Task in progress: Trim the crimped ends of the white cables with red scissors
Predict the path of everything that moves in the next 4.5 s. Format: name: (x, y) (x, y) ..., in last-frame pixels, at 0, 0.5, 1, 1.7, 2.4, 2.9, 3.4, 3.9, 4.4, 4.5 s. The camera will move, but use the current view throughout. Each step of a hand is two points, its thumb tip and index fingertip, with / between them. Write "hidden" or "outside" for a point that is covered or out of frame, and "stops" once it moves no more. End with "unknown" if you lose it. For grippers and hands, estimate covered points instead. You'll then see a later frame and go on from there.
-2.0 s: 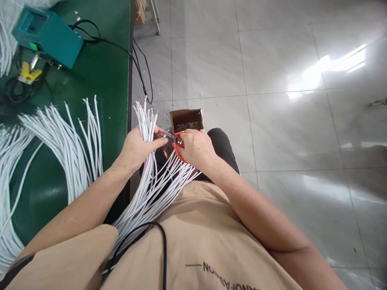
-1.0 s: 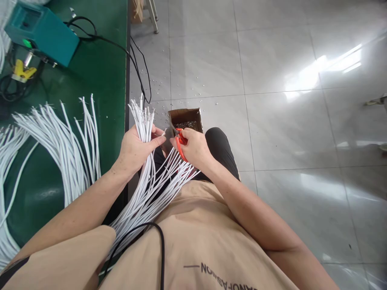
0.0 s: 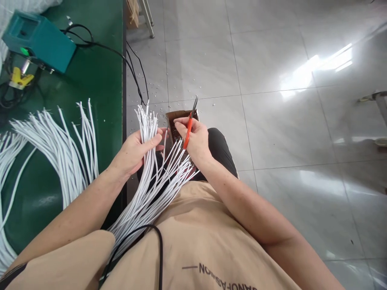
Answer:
red-handled scissors: (190, 124) (175, 125) (171, 138) (172, 139) (178, 132) (180, 131) (189, 116) (173, 126) (176, 129) (178, 128)
left hand: (164, 136)/(162, 133) (164, 136)/(158, 131) (162, 137)/(153, 132) (162, 138)/(155, 134) (162, 138)/(155, 135) (161, 138)/(155, 135) (164, 136)/(164, 133) (165, 137)/(157, 135) stops
right hand: (175, 122)/(174, 124) (157, 125)/(162, 132) (169, 140)/(176, 146) (172, 141)/(176, 144) (166, 134)/(166, 136) (164, 133)/(164, 135) (175, 114)/(174, 115) (154, 124)/(164, 136) (159, 125)/(168, 138) (160, 124)/(170, 138)

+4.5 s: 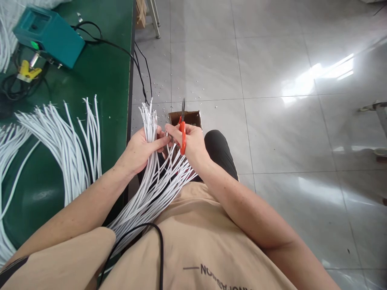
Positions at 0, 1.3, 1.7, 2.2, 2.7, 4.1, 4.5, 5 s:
red-handled scissors: (183, 128) (178, 142) (184, 131) (185, 130) (184, 129) (185, 132) (184, 136) (184, 136)
right hand: (167, 123)/(175, 138) (180, 144)/(183, 148) (170, 133)/(170, 134) (170, 133)/(167, 132) (170, 132)/(166, 131) (168, 133)/(171, 138) (167, 133)/(171, 138) (176, 134)/(175, 139)

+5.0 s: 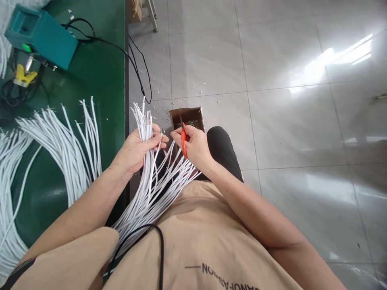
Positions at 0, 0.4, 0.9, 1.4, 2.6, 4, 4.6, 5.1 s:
red-handled scissors: (183, 135) (178, 139) (177, 139) (178, 138) (181, 131) (178, 131) (175, 137) (175, 139)
right hand: (175, 134)/(175, 139) (181, 139)/(182, 142) (181, 137)/(184, 144) (178, 138)/(182, 140) (166, 130)/(168, 137) (169, 131)/(173, 138) (176, 140)/(181, 143) (175, 140)/(179, 144)

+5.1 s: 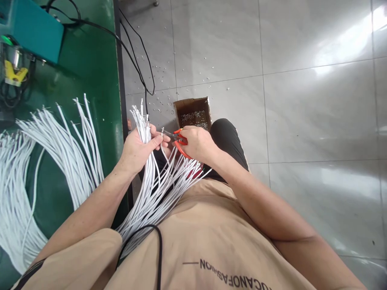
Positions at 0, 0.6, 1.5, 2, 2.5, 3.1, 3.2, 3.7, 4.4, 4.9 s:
red-handled scissors: (178, 139) (181, 126) (184, 123) (172, 129) (175, 132) (176, 136) (176, 137) (180, 127) stops
left hand: (165, 137)/(156, 133) (167, 138)/(157, 135) (166, 142)/(166, 130) (167, 144)/(164, 124) (165, 139)/(155, 133) (165, 139)/(155, 132) (165, 139)/(155, 132) (166, 139)/(155, 132) (167, 139)/(155, 132) (166, 138)/(158, 125)
right hand: (177, 140)/(182, 144) (166, 133)/(165, 133) (175, 120)/(171, 122) (164, 132)/(163, 134) (169, 135)/(174, 139) (176, 140)/(184, 142) (175, 140)/(183, 143) (169, 128)/(168, 131) (165, 126)/(168, 133) (172, 129)/(172, 133)

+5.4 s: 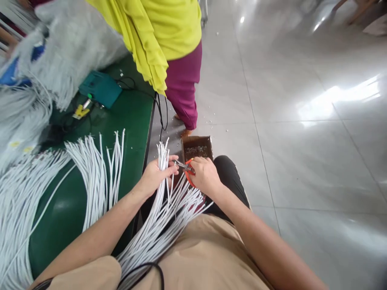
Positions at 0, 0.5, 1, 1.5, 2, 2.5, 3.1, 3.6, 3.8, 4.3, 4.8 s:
red-handled scissors: (188, 169) (190, 169) (190, 170) (191, 162) (194, 156) (186, 160) (183, 167) (184, 168) (184, 168) (182, 171) (189, 161)
left hand: (179, 167)/(177, 157) (180, 168)/(179, 158) (180, 170)/(178, 160) (180, 172)/(178, 159) (176, 168)/(177, 160) (176, 167)/(168, 159) (174, 167)/(169, 158) (174, 168)/(169, 158) (174, 167)/(169, 157) (173, 168)/(167, 160) (175, 168)/(168, 160)
right hand: (187, 169)/(190, 170) (189, 171)/(193, 172) (191, 170)/(193, 172) (178, 163)/(180, 167) (183, 151)/(183, 153) (172, 159)/(174, 161) (184, 169)/(188, 173) (183, 171)/(188, 173) (183, 171)/(188, 174) (179, 172)/(185, 176) (176, 164)/(176, 164)

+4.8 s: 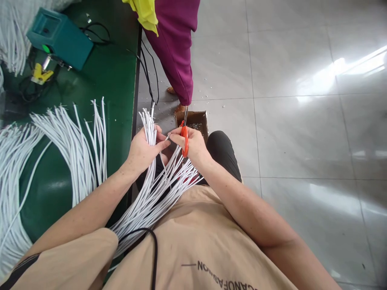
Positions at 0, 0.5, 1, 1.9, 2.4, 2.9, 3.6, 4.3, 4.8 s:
red-handled scissors: (184, 133) (189, 131) (195, 127) (179, 141) (179, 143) (180, 143) (187, 130) (187, 133) (187, 134)
left hand: (169, 141)/(161, 133) (170, 139)/(163, 131) (169, 141)/(169, 129) (170, 140)/(160, 134) stops
right hand: (170, 136)/(170, 137) (175, 129)/(175, 132) (178, 126)/(178, 127) (177, 144)/(182, 148) (178, 145)/(186, 148) (177, 147)/(184, 150) (171, 134)/(168, 131) (171, 135)/(169, 133) (169, 135)/(170, 138)

